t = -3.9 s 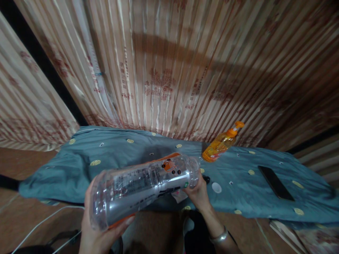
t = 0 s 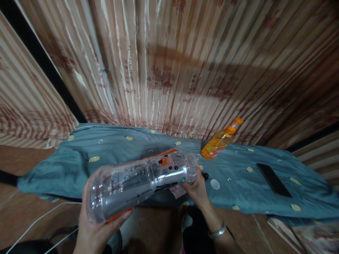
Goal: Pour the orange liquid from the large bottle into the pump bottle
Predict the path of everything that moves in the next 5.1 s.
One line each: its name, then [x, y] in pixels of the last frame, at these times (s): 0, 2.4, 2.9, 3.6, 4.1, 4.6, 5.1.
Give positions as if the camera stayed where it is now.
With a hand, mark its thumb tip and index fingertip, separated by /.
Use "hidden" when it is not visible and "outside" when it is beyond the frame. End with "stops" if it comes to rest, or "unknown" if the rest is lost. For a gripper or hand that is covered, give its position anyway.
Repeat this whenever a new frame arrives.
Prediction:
large clear plastic bottle with silver and orange label: [144, 181] [145, 178] [145, 176] [147, 173] [146, 172] [146, 175] [145, 175]
right hand: [177, 179]/[187, 160] [178, 181]/[181, 168] [178, 180]/[180, 168] [178, 180]/[180, 164] [179, 180]/[180, 171] stops

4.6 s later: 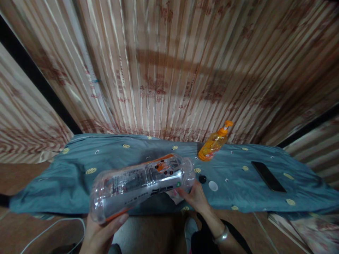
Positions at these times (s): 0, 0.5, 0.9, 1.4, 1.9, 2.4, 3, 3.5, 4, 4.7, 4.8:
left hand: [127, 203]/[106, 177] [128, 203]/[115, 178] [126, 199]/[114, 178] [127, 200]/[111, 177] [127, 201]/[113, 178] [129, 201]/[116, 181] stops

